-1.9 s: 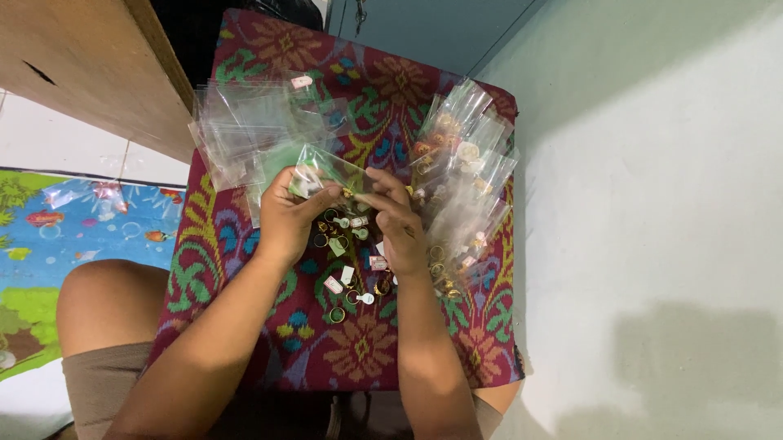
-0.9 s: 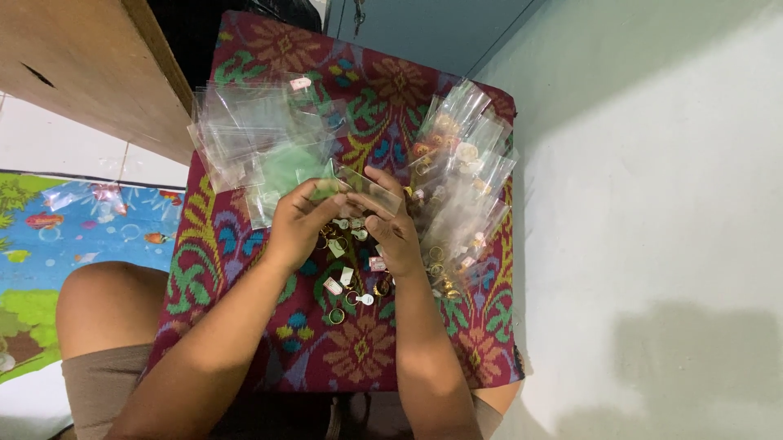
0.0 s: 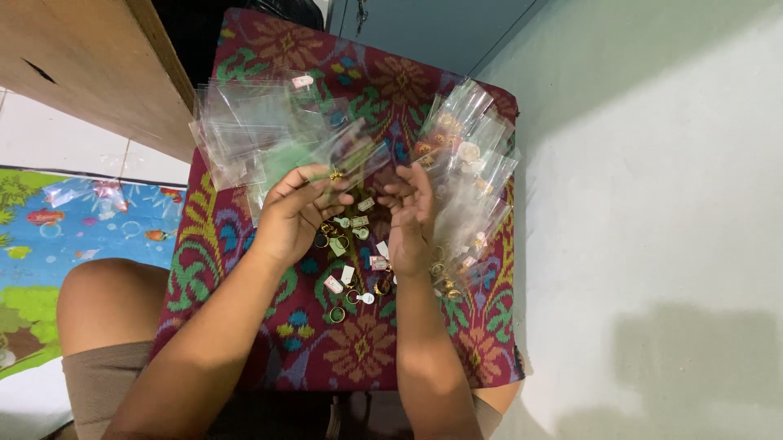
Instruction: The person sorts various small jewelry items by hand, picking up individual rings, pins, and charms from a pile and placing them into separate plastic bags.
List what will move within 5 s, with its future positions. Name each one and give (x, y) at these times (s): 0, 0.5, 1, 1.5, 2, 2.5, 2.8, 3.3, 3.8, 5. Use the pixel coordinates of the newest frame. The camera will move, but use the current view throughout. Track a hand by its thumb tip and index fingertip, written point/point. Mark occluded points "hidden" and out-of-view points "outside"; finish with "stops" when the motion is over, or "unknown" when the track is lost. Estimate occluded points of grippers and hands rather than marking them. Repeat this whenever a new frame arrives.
small clear plastic bag: (352, 156) (360, 178) (356, 187) (358, 188) (362, 195) (371, 192) (369, 193) (366, 191) (367, 190) (306, 167)
gold ring: (335, 175) (340, 189) (343, 195) (340, 196) (338, 192) (345, 191) (344, 190) (336, 190) (335, 188) hidden
left hand: (317, 183)/(327, 170) (323, 186)/(331, 179) (332, 191)/(339, 185) (329, 189)/(338, 186) (326, 191)/(337, 180) (337, 195)/(334, 178) (338, 200)/(337, 182) (340, 201)/(339, 186) (345, 198)/(335, 175) (320, 195)/(320, 186)
right hand: (409, 210)/(416, 163) (379, 211)/(403, 173) (366, 212)/(362, 194) (368, 211)/(364, 199) (351, 218)/(346, 200) (353, 215)/(351, 195) (352, 217)/(356, 189) (345, 221)/(376, 167) (373, 211)/(372, 204) (348, 280)/(355, 256)

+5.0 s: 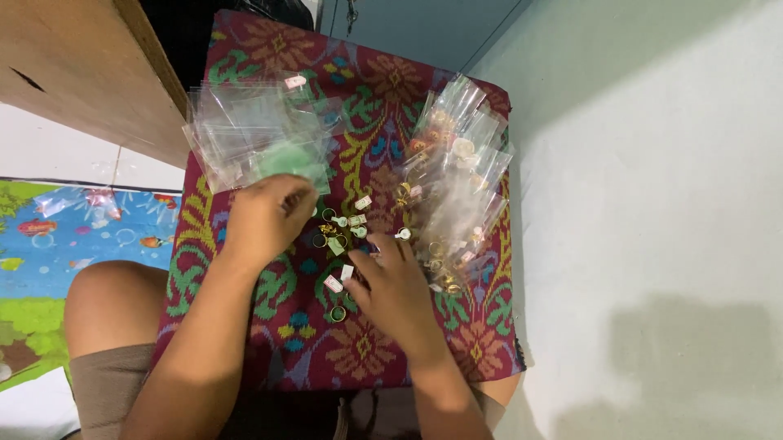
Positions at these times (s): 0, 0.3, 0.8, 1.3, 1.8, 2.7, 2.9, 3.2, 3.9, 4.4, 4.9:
gold ring: hidden hidden (325, 196) (334, 211) (341, 215) (355, 209) (355, 208) (347, 209) hidden hidden hidden
left hand: (313, 193)/(313, 183) (309, 215)/(316, 201) (322, 203)/(329, 192) (318, 227)/(332, 216) (328, 215)/(335, 208) (319, 189)/(311, 177) (319, 190)/(313, 182) (322, 180)/(311, 173) (291, 144)/(272, 98) (285, 141)/(275, 121) (279, 136)/(278, 127)
right hand: (344, 277)/(351, 253) (334, 282)/(320, 278) (359, 241)/(351, 234) (356, 207)/(344, 201) (339, 221)/(341, 199) (357, 216)/(349, 195) (357, 212)/(350, 197) (350, 213)/(341, 201) (353, 216)/(344, 208) (355, 213)/(347, 203) (355, 211)/(346, 201)

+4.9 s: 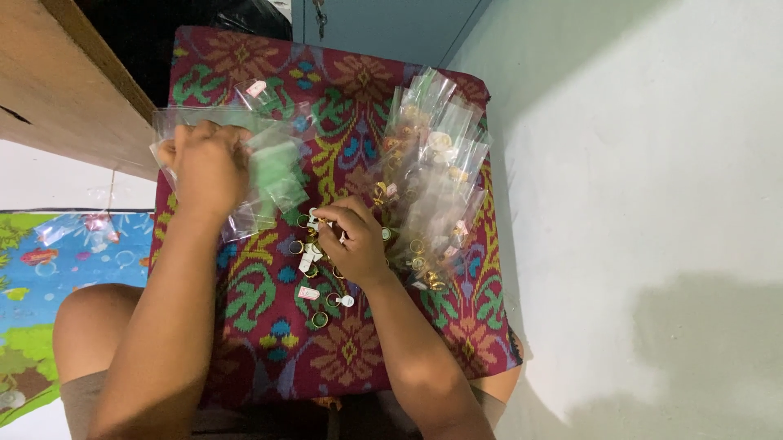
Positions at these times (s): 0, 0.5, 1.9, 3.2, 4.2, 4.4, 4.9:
clear plastic bag: (239, 153) (303, 196) (332, 192) (296, 164) (297, 164) (297, 169) (298, 161)
left hand: (246, 150)/(244, 142) (291, 188)/(294, 178) (333, 222)/(334, 184) (319, 187)/(320, 186) (323, 190)/(325, 184) (327, 193)/(325, 186) (320, 186)/(313, 192)
right hand: (324, 219)/(313, 210) (359, 200)/(349, 190) (374, 212)/(359, 209) (344, 203)/(351, 189) (349, 200)/(352, 187) (342, 203)/(347, 191) (349, 199)/(355, 189)

